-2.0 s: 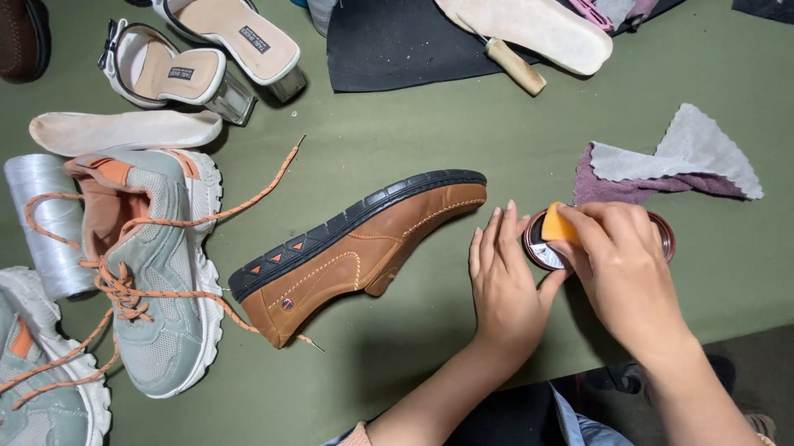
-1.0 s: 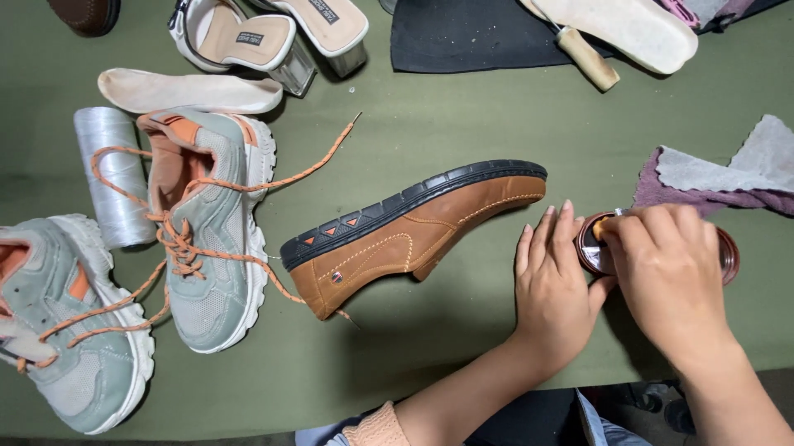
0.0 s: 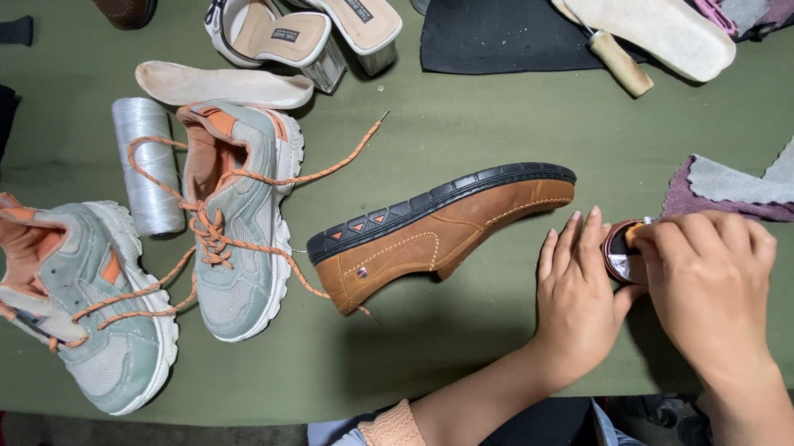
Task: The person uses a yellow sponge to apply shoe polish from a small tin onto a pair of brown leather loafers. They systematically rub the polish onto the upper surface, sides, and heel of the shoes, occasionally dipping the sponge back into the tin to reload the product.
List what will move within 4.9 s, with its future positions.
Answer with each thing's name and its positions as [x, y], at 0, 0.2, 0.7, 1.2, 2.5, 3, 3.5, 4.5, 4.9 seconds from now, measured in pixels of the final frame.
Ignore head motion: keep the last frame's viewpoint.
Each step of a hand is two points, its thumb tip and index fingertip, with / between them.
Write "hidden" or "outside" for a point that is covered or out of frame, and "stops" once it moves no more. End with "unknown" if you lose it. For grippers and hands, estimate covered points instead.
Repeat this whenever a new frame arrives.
yellow sponge: [635, 234] [634, 235] [630, 238] [635, 235] [712, 287] [661, 312] [640, 307] [605, 303] [590, 303]
brown leather loafer: [438, 233] [438, 233] [438, 233] [438, 233] [438, 233] [440, 225] [472, 237] [471, 249] [477, 258]
left hand: [637, 283]/[595, 216] [636, 282]/[593, 214] [632, 285]/[593, 214] [634, 281]/[594, 215] [552, 343]/[528, 323] [467, 258]/[437, 260] [452, 220]/[469, 207] [472, 276]/[469, 303] [515, 261]/[495, 265]
right hand: [646, 233]/[651, 242] [641, 235]/[648, 237] [638, 236]/[642, 237] [643, 234]/[647, 234] [728, 277]/[741, 267] [674, 297]/[680, 286] [652, 293]/[655, 283] [614, 289]/[614, 283] [598, 294]/[598, 287]

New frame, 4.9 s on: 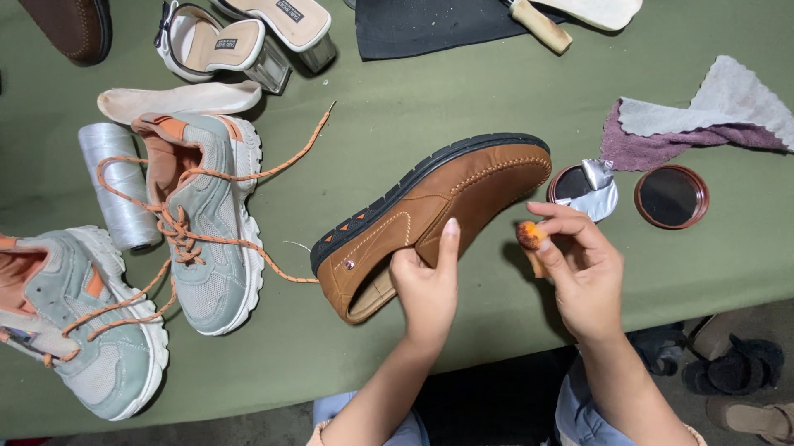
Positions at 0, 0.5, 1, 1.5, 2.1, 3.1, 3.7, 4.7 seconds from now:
yellow sponge: [532, 245] [514, 252] [557, 220] [512, 206] [538, 195] [488, 191] [483, 191] [490, 183]
brown leather loafer: [426, 222] [427, 221] [417, 193] [412, 188] [424, 236] [400, 259] [399, 257] [395, 253]
left hand: [460, 219]/[446, 227] [476, 195]/[440, 184] [436, 177]/[428, 179] [435, 199]/[408, 176] [459, 257]/[463, 246] [448, 265]/[446, 326] [442, 263]/[456, 285] [434, 257]/[439, 254]
right hand: [538, 236]/[537, 230] [514, 249]/[514, 247] [563, 204]/[564, 200] [517, 199]/[519, 198] [550, 190]/[553, 188] [499, 183]/[503, 178] [478, 191]/[498, 176] [484, 170]/[489, 170]

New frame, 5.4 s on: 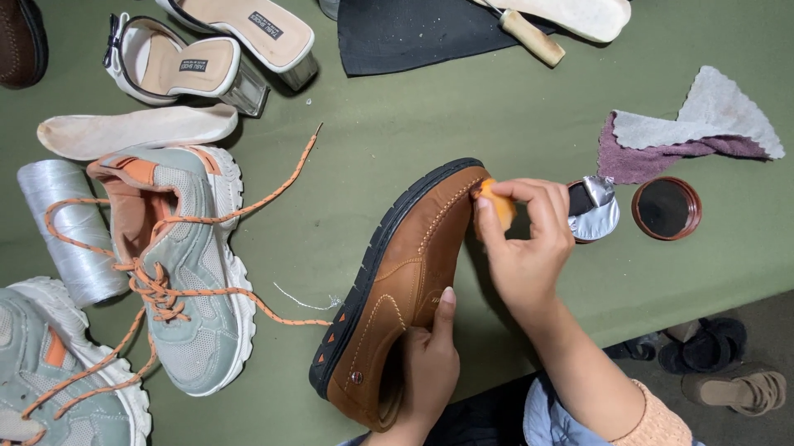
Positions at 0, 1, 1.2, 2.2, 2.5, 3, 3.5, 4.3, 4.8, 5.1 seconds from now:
yellow sponge: [495, 206] [470, 235] [461, 244] [469, 236] [539, 180] [501, 195] [483, 197] [519, 193] [501, 189] [494, 159]
brown leather loafer: [399, 287] [400, 289] [398, 290] [398, 291] [399, 289] [392, 283] [390, 284] [387, 279] [381, 270] [378, 268]
left hand: [446, 293]/[457, 288] [451, 299]/[456, 292] [446, 298]/[446, 282] [447, 296]/[452, 283] [443, 291]/[454, 294] [432, 285]/[416, 252] [434, 289]/[419, 260] [421, 282]/[409, 252] [401, 265]/[395, 231] [400, 265]/[399, 248]
right hand: [489, 194]/[495, 194] [453, 228]/[464, 226] [445, 238]/[455, 235] [445, 231]/[458, 223] [534, 161]/[540, 159] [496, 180]/[501, 178] [468, 183]/[475, 186] [513, 174]/[517, 175] [493, 179]/[497, 174] [476, 157]/[481, 155]

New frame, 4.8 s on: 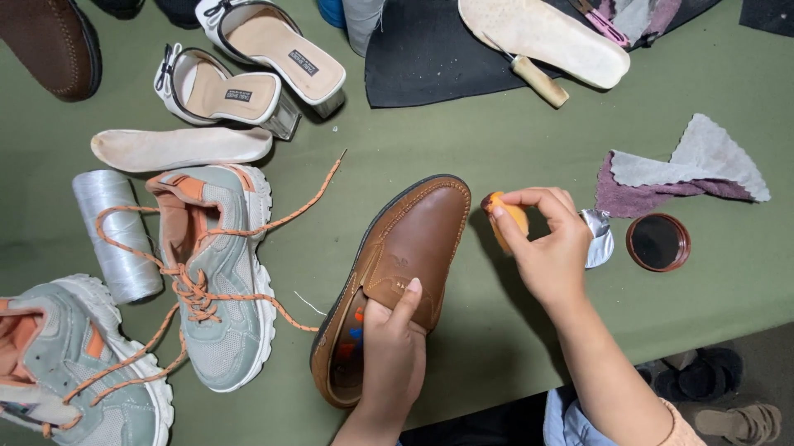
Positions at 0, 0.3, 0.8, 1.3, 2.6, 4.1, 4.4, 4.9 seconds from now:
yellow sponge: [506, 217] [501, 191] [458, 184] [468, 186] [452, 186] [466, 197] [459, 190] [481, 196]
left hand: [413, 280]/[408, 248] [412, 281]/[411, 264] [414, 284]/[412, 261] [414, 282]/[417, 262] [422, 289]/[425, 269] [412, 280]/[409, 259] [413, 279]/[412, 261] [418, 283]/[415, 276]
right hand: [499, 207]/[503, 203] [485, 188]/[490, 186] [465, 174]/[462, 181] [474, 179]/[474, 183] [454, 189]/[458, 186] [471, 198]/[471, 199] [463, 186]/[465, 190] [467, 205]/[469, 178]

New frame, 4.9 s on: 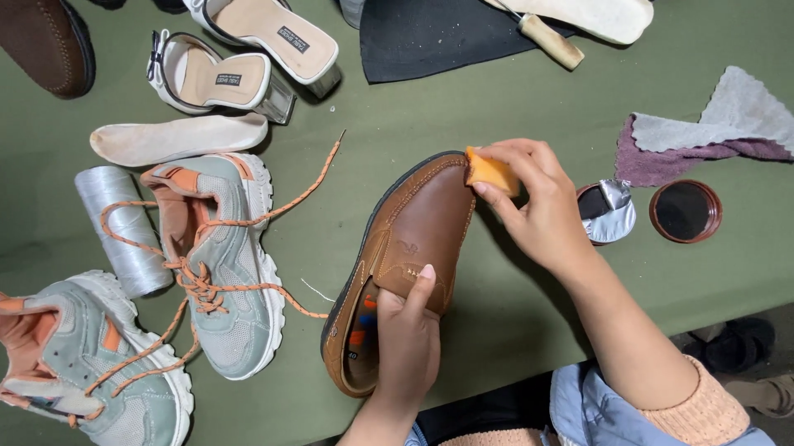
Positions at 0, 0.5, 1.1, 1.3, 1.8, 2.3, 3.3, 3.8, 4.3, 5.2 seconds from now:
yellow sponge: [491, 172] [498, 174] [510, 182] [513, 176] [511, 173] [484, 177] [470, 228] [459, 275] [472, 289] [475, 294]
left hand: [427, 268]/[424, 260] [431, 270]/[427, 251] [432, 272]/[424, 241] [431, 271]/[430, 246] [430, 270]/[429, 245] [434, 273]/[431, 245] [376, 271]/[416, 229] [380, 272]/[421, 227] stops
right hand: [476, 183]/[477, 153] [485, 180]/[494, 150] [496, 178]/[502, 169] [497, 171]/[504, 160] [492, 171]/[497, 157] [466, 173]/[470, 165] [451, 228]/[453, 218] [443, 277]/[439, 270] [454, 294]/[454, 285] [455, 295]/[463, 290]

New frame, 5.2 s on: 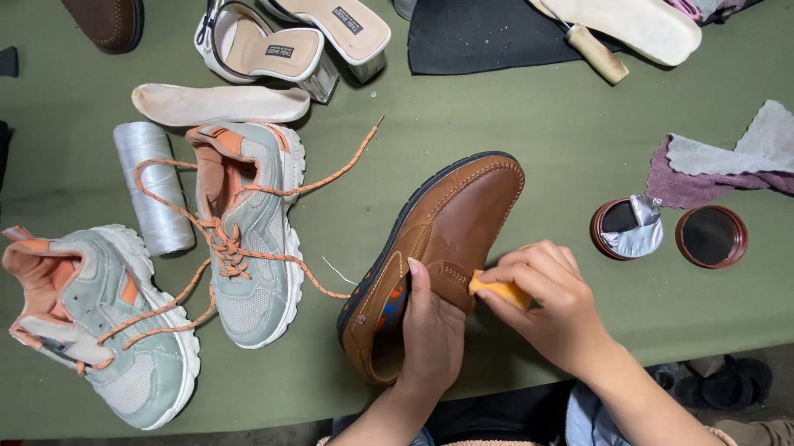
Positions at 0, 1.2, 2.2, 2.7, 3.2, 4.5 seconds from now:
yellow sponge: [499, 290] [486, 288] [640, 216] [665, 224] [514, 259] [524, 250]
brown leather loafer: [429, 263] [433, 261] [443, 265] [448, 273] [439, 258] [442, 256]
left hand: [409, 259]/[450, 224] [407, 254]/[452, 218] [425, 242]/[460, 216] [434, 259]/[459, 228] [415, 214]/[449, 216] [409, 225]/[456, 203]
right hand: [478, 288]/[487, 284] [464, 289]/[469, 278] [626, 210]/[632, 207] [647, 210]/[662, 204] [502, 252]/[508, 241] [507, 244]/[514, 238]

